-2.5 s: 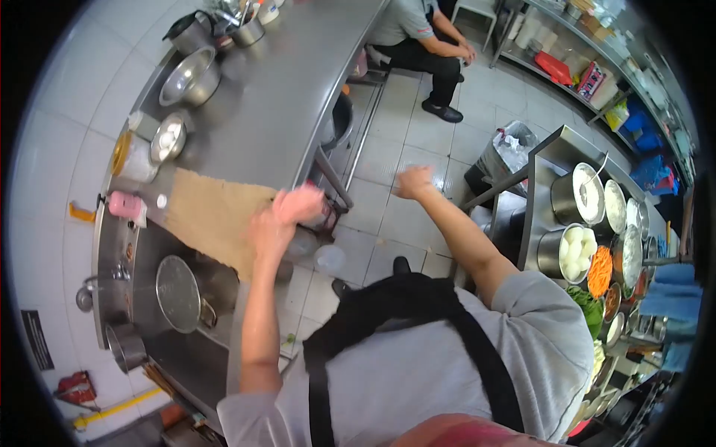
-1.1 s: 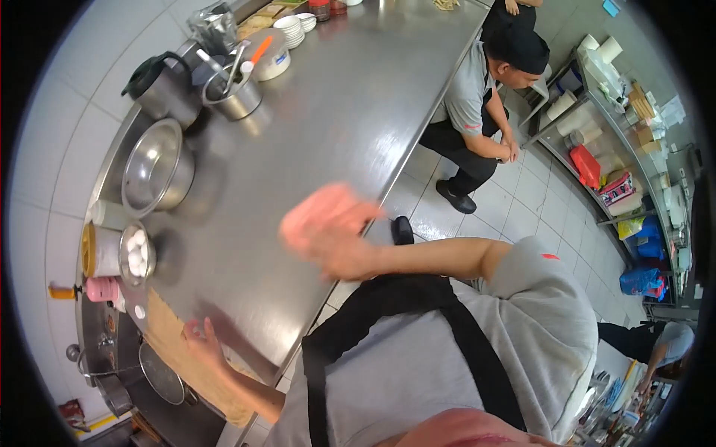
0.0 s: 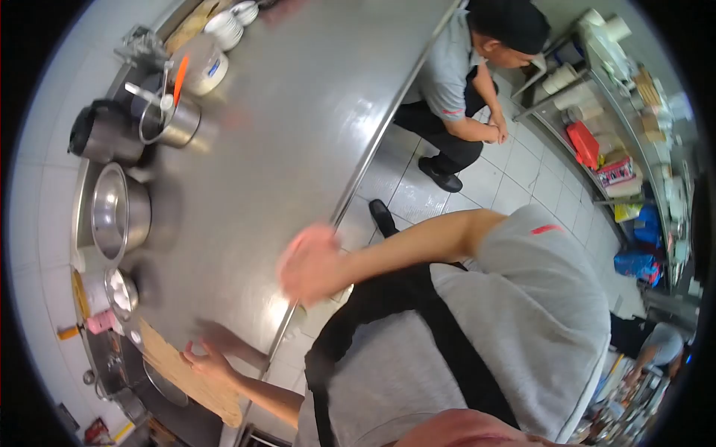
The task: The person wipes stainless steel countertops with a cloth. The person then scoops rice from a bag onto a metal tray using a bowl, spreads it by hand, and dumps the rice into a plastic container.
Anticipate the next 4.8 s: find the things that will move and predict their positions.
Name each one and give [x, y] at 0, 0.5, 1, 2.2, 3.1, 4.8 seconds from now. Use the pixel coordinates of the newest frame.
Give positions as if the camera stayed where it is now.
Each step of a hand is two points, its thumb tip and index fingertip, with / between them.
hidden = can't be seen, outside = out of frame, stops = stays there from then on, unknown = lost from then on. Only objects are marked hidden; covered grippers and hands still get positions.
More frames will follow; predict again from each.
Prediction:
pink cleaning cloth: [307, 255] [363, 213] [551, 244] [638, 209] [642, 135] [631, 120]
small clear plastic bag: hidden hidden hidden [645, 108] [639, 102] [628, 101]
left hand: [200, 336]/[188, 341] [347, 271]/[347, 267] [479, 219]/[470, 215] [611, 174]/[610, 170] [632, 97]/[629, 90] [613, 80]/[614, 72]
right hand: [304, 287]/[301, 280] [369, 248]/[367, 241] [561, 238]/[553, 237] [650, 220]/[641, 218] [640, 138]/[644, 134] [632, 128]/[631, 120]

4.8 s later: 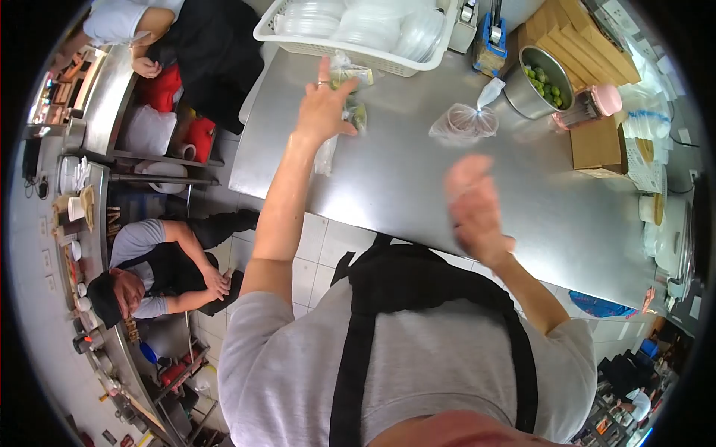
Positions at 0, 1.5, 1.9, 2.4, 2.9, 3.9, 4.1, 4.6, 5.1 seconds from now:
pink cleaning cloth: [470, 190] [609, 250] [591, 260] [326, 292] [169, 196] [94, 141] [107, 139] [102, 116] [98, 99]
left hand: [349, 118]/[353, 81] [410, 161]/[412, 125] [444, 277]/[449, 268] [286, 308]/[278, 298] [311, 314]/[309, 309] [149, 234]/[150, 230] [104, 204]/[100, 201] [92, 194]/[85, 209] [93, 193]/[86, 209]
right hand: [472, 216]/[465, 195] [598, 253]/[599, 243] [576, 251]/[587, 244] [323, 285]/[309, 284] [162, 187]/[153, 190] [89, 143]/[86, 141] [105, 143]/[100, 138] [92, 121]/[90, 121] [89, 107]/[90, 105]

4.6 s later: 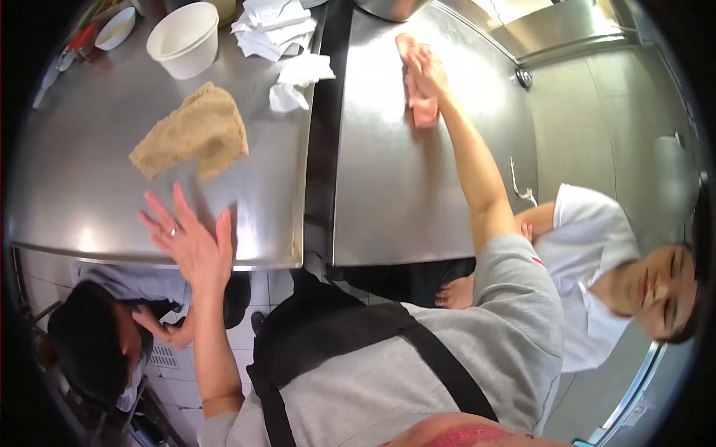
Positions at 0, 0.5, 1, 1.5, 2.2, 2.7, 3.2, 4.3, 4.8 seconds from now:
pink cleaning cloth: [418, 87] [452, 48] [502, 99] [456, 44] [352, 133] [357, 212] [405, 40] [269, 67] [268, 252]
crumpled white tissue: [299, 82] [299, 82] [299, 82] [299, 82] [299, 82] [293, 150] [238, 220] [122, 126] [159, 184]
small tan rag: [196, 133] [196, 133] [196, 133] [196, 133] [196, 133] [196, 133] [196, 133] [150, 98] [165, 142]
left hand: [226, 207]/[176, 181] [230, 198]/[179, 168] [235, 193]/[182, 163] [238, 198]/[183, 168] [235, 178]/[206, 145] [277, 164]/[288, 144] [226, 226]/[218, 206] [105, 104]/[101, 90] [146, 167]/[114, 139]
right hand: [418, 54]/[419, 43] [445, 24]/[446, 22] [505, 80]/[507, 76] [450, 29]/[446, 22] [386, 122]/[375, 107] [374, 218]/[357, 213] [406, 42]/[404, 44] [265, 96]/[266, 71] [302, 249]/[283, 242]

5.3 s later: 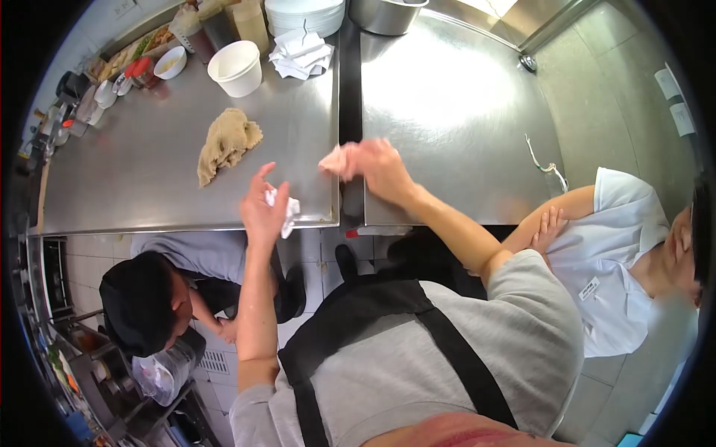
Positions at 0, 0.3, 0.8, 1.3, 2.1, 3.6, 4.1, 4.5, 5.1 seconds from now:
pink cleaning cloth: [347, 160] [297, 144] [296, 139] [300, 136] [302, 137] [294, 248] [311, 324] [235, 419] [242, 443]
crumpled white tissue: [285, 210] [299, 189] [305, 185] [303, 180] [303, 177] [298, 287] [302, 325] [241, 422] [251, 443]
white paper napkin: hidden outside outside outside [512, 69] [431, 201] [359, 90] [374, 103] [322, 279]
left hand: [281, 181]/[266, 161] [309, 161]/[286, 139] [315, 163]/[300, 144] [316, 162]/[303, 141] [320, 162]/[305, 143] [307, 275]/[300, 263] [305, 333]/[294, 318] [234, 421]/[234, 412] [234, 440]/[240, 440]
right hand: [365, 156]/[356, 155] [319, 117]/[309, 101] outside/[387, 2] outside [496, 64]/[500, 69] [425, 208]/[441, 189] [363, 93]/[368, 77] [394, 112]/[399, 93] [317, 259]/[329, 248]

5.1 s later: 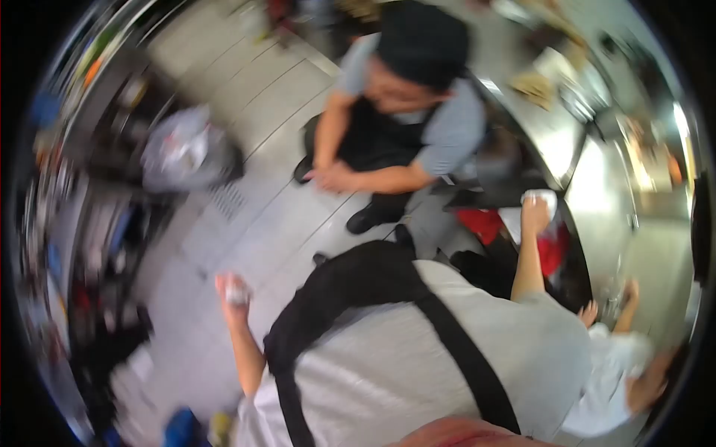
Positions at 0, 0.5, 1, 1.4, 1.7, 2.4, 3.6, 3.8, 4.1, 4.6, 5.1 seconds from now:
pink cleaning cloth: [227, 286] [166, 250] [130, 280] [138, 352] outside outside hidden hidden hidden hidden hidden
crumpled white tissue: [237, 295] [189, 252] [159, 165] hidden hidden hidden hidden hidden hidden hidden hidden
white paper napkin: [539, 202] [176, 244] [153, 162] hidden hidden hidden hidden hidden hidden hidden hidden
left hand: [223, 275]/[229, 280] [168, 246]/[167, 234] [123, 277]/[126, 268] [139, 354]/[142, 358] outside outside outside outside outside outside outside
right hand: [528, 192]/[534, 195] [183, 253]/[183, 247] [145, 149]/[152, 149] [135, 159]/[140, 155] [156, 227]/[158, 222] [142, 332]/[142, 326] [145, 374]/[145, 369] [141, 377]/[142, 373] [143, 423]/[142, 419] [157, 442]/[158, 440] [167, 445]/[167, 443]

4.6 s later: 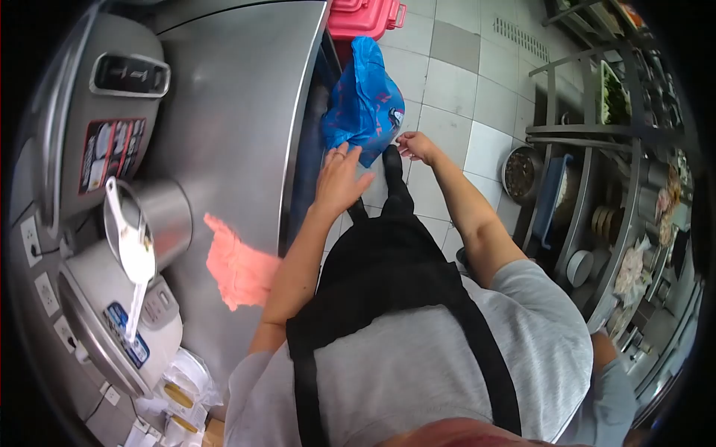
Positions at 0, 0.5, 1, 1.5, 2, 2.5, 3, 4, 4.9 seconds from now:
left hand: [368, 171]/[355, 143] [360, 109]/[351, 107] [336, 134]/[330, 133] [392, 95]/[382, 77] [245, 121]/[242, 100] [257, 65]/[243, 47] outside outside outside
right hand: [397, 135]/[395, 139] [364, 123]/[368, 126] [415, 106]/[413, 110] [390, 81]/[389, 67] [347, 42]/[342, 40] [431, 23]/[426, 27] outside outside outside

